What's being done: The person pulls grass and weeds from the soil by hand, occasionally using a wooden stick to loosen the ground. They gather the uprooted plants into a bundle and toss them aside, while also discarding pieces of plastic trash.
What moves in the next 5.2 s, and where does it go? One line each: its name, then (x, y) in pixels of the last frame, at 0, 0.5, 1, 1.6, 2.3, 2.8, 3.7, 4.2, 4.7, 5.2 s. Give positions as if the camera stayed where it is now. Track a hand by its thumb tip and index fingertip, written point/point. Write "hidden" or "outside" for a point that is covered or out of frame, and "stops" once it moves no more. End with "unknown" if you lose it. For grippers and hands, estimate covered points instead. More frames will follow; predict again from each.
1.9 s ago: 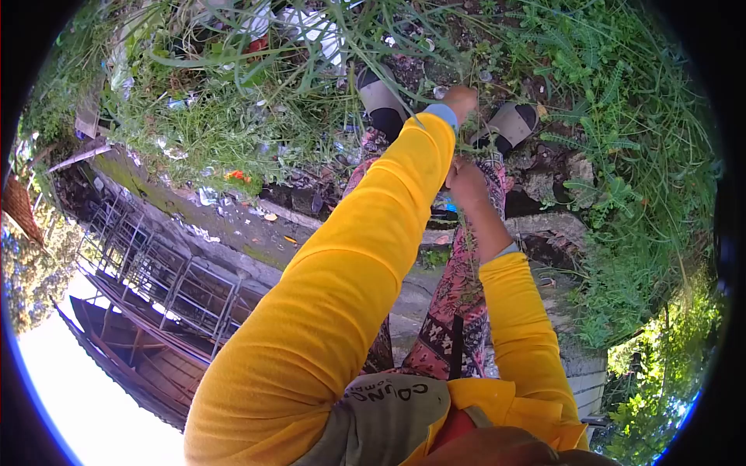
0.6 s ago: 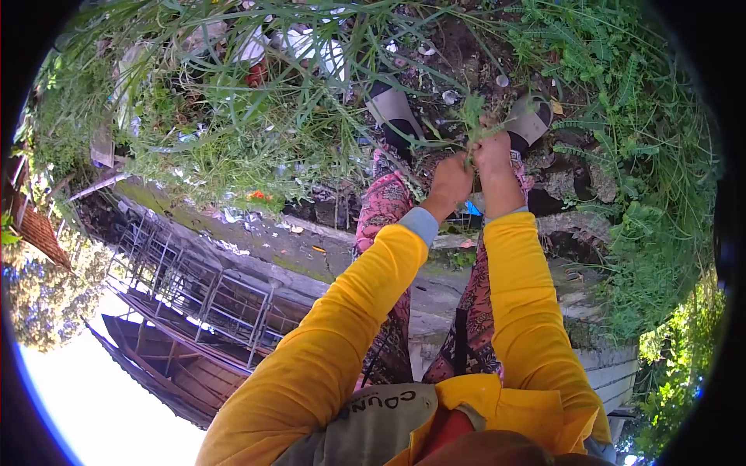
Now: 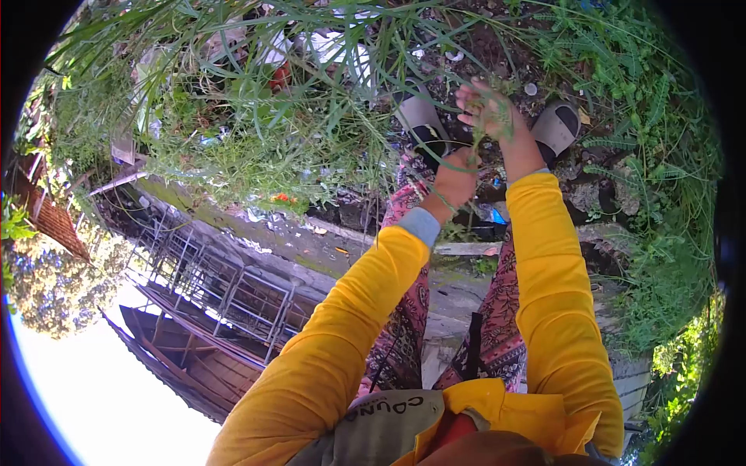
small bunch of thin weeds: (478, 140) (198, 230) hidden hidden hidden hidden hidden hidden hidden hidden
bundle of long-bladed grass: hidden hidden outside (435, 24) (428, 51) (452, 83) (451, 77) (475, 50) (483, 43) (492, 59)
left hand: (473, 161)/(474, 161) (206, 226)/(185, 223) (433, 73)/(436, 56) (416, 29)/(412, 31) (420, 19)/(424, 19) (448, 54)/(449, 60) (453, 48)/(445, 51) (475, 103)/(452, 74) (469, 148)/(450, 116) (466, 135)/(447, 108)
right hand: (482, 78)/(466, 86) (441, 124)/(445, 121) (411, 9)/outside (448, 33)/(452, 31) (410, 25)/(408, 25) (443, 70)/(446, 66) (469, 46)/(466, 51) (460, 11)/(456, 18) (462, 11)/(471, 14) (473, 20)/(484, 24)

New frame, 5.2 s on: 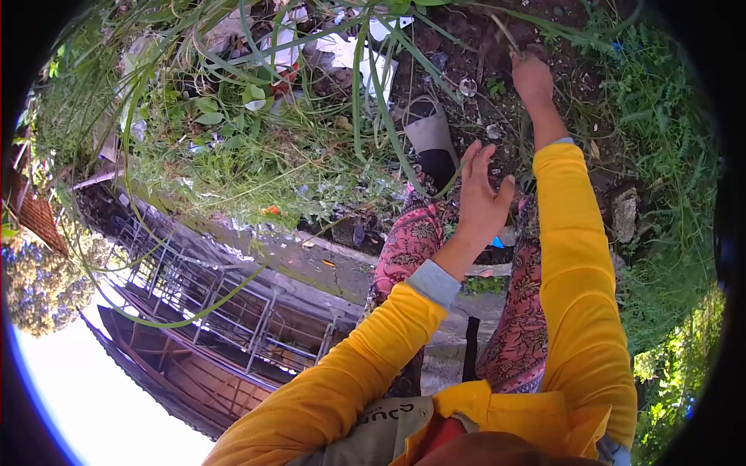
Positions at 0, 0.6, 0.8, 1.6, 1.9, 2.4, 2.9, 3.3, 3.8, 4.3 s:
bundle of long-bladed grass: (527, 93) (541, 90) (555, 99) (545, 124) (539, 133) (542, 129) (553, 123) (551, 128) (540, 138) (553, 127)
left hand: (505, 180)/(489, 148) (510, 176)/(495, 150) (510, 177)/(496, 152) (513, 178)/(506, 160) (514, 176)/(508, 159) (511, 177)/(507, 162) (513, 176)/(509, 163) (514, 175)/(511, 162) stops
right hand: (516, 50)/(523, 55) (538, 45)/(539, 52) (546, 56)/(552, 59) (540, 94)/(542, 100) (534, 104)/(539, 109) (538, 97)/(538, 101) (555, 85)/(552, 85) (548, 93)/(547, 100) (532, 111)/(538, 118) (546, 93)/(547, 97)

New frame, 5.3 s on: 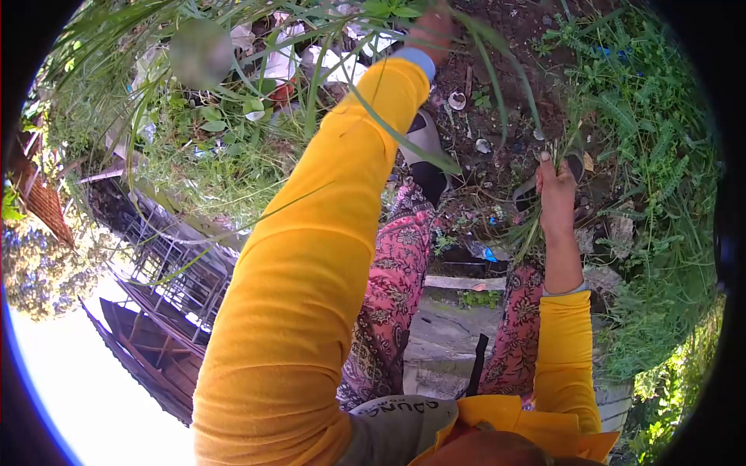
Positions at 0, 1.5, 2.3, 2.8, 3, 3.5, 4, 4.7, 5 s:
bundle of long-bladed grass: (551, 181) (536, 181) (493, 129) (447, 98) (336, 134) (461, 120) (526, 142) (525, 149) (525, 152)
crumpled dirty plastic bag: hidden (354, 28) (466, 84) (457, 39) (359, 55) (329, 72) stops
left hand: (445, 37)/(441, 24) (383, 49)/(370, 49) (470, 231)/(466, 195) (473, 238)/(460, 214) (485, 255)/(481, 228) (495, 252)/(487, 227) (497, 253)/(494, 231) stops
right hand: (544, 153)/(545, 166) (537, 138)/(529, 145) (473, 72)/(472, 79) (437, 20)/(436, 21) (301, 93)/(312, 101) (465, 43)/(466, 60) (531, 91)/(528, 92) (523, 102)/(528, 108) (516, 115)/(523, 117)

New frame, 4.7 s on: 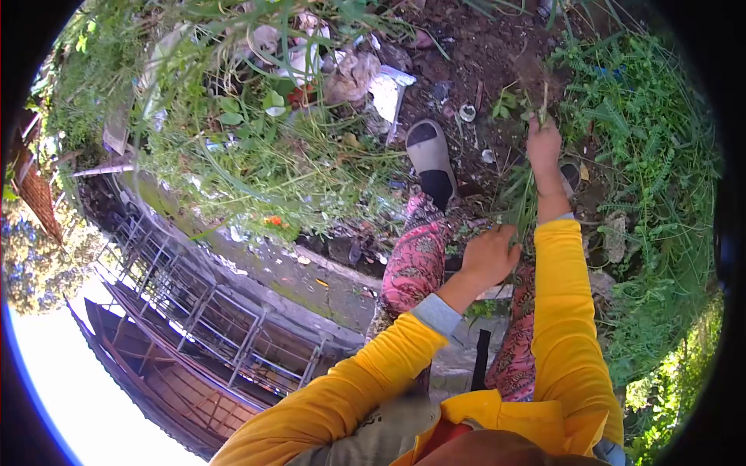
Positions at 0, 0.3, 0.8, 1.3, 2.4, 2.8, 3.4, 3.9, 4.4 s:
bundle of long-bladed grass: (533, 157) (533, 160) (471, 220) hidden hidden hidden hidden hidden hidden
bunch of fern-like weeds: (577, 91) (577, 91) (577, 91) (577, 91) (590, 89) (565, 106) (540, 199) (512, 135) (518, 137)
blue plastic wrapper: (608, 72) (608, 72) (608, 72) (608, 72) (608, 72) (608, 72) (608, 72) (608, 72) (619, 89)
left hand: (517, 246)/(511, 230) (514, 245)/(510, 230) (487, 295)/(481, 289) (492, 325)/(489, 311) (553, 168)/(551, 162) (582, 127)/(578, 121) (549, 200)/(551, 203) (506, 115)/(512, 127) (517, 120)/(520, 131)
right hand: (532, 115)/(536, 122) (526, 127)/(531, 130) (452, 207)/(463, 206) unknown

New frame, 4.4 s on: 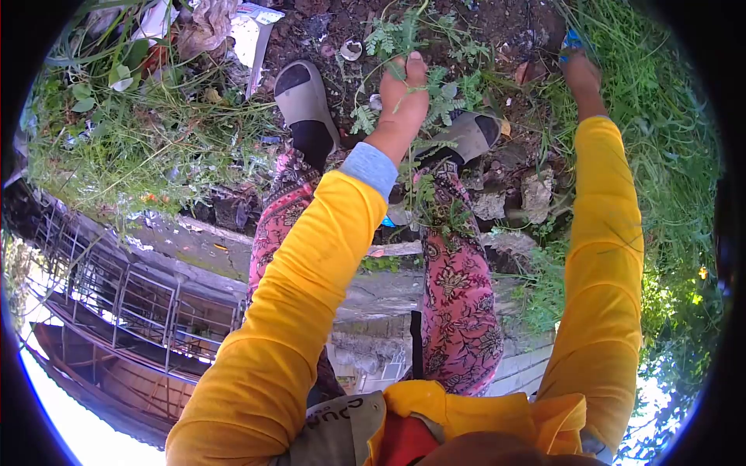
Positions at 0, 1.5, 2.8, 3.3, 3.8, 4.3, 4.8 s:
bunch of fern-like weeds: (417, 79) (458, 82) (455, 87) (450, 81) (452, 84) (462, 87) (460, 84)
blue plastic wrapper: (572, 44) (565, 59) stops
left hand: (414, 57)/(419, 72) (465, 66)/(462, 73) (457, 71)/(460, 72) (452, 70)/(450, 71) (455, 78)/(451, 74) (467, 84)/(466, 76) (463, 74)/(456, 65)
right hand: (566, 58)/(570, 53) (488, 67)/(497, 72) (556, 82)/(560, 81) (556, 80)/(557, 84) (548, 83)/(556, 85) (548, 86)/(560, 91) (544, 90)/(550, 89)

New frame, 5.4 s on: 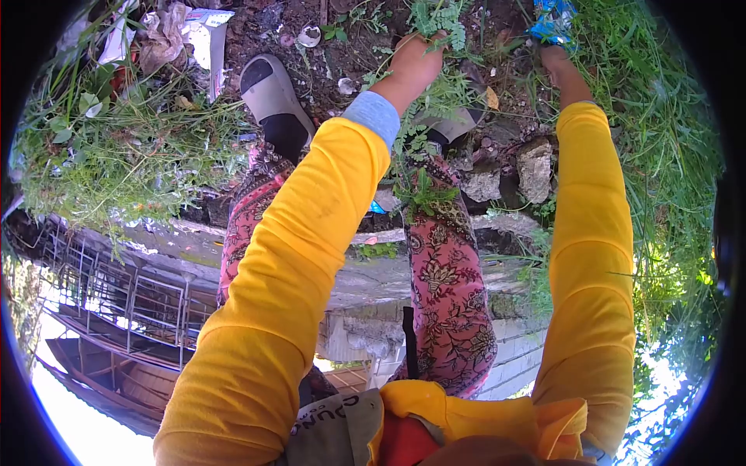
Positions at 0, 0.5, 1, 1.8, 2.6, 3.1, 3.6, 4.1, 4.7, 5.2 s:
bunch of fern-like weeds: (434, 58) (433, 59) (422, 64) (422, 61) (420, 102) (627, 177) (509, 343) hidden hidden hidden
short bushy weed clump: (539, 61) (536, 61) (530, 59) (568, 100) (542, 235) hidden hidden hidden hidden hidden
blue plastic wrapper: (552, 21) (552, 21) (552, 21) (552, 21) (552, 21) (552, 21) (552, 21) (552, 21) (552, 21) (116, 121)
left hand: (439, 45)/(430, 41) (436, 47)/(429, 42) (427, 49)/(422, 41) (426, 51)/(421, 42) (430, 133)/(416, 116) (578, 268)/(610, 238) (460, 365)/(494, 343) (329, 362)/(330, 319) (297, 245)/(297, 208) (240, 280)/(243, 253)
right hand: (532, 41)/(535, 49) (534, 41)/(531, 48) (540, 47)/(531, 56) (575, 98)/(579, 102) (526, 272)/(527, 268) (618, 239)/(630, 212) (500, 383)/(506, 364) unknown

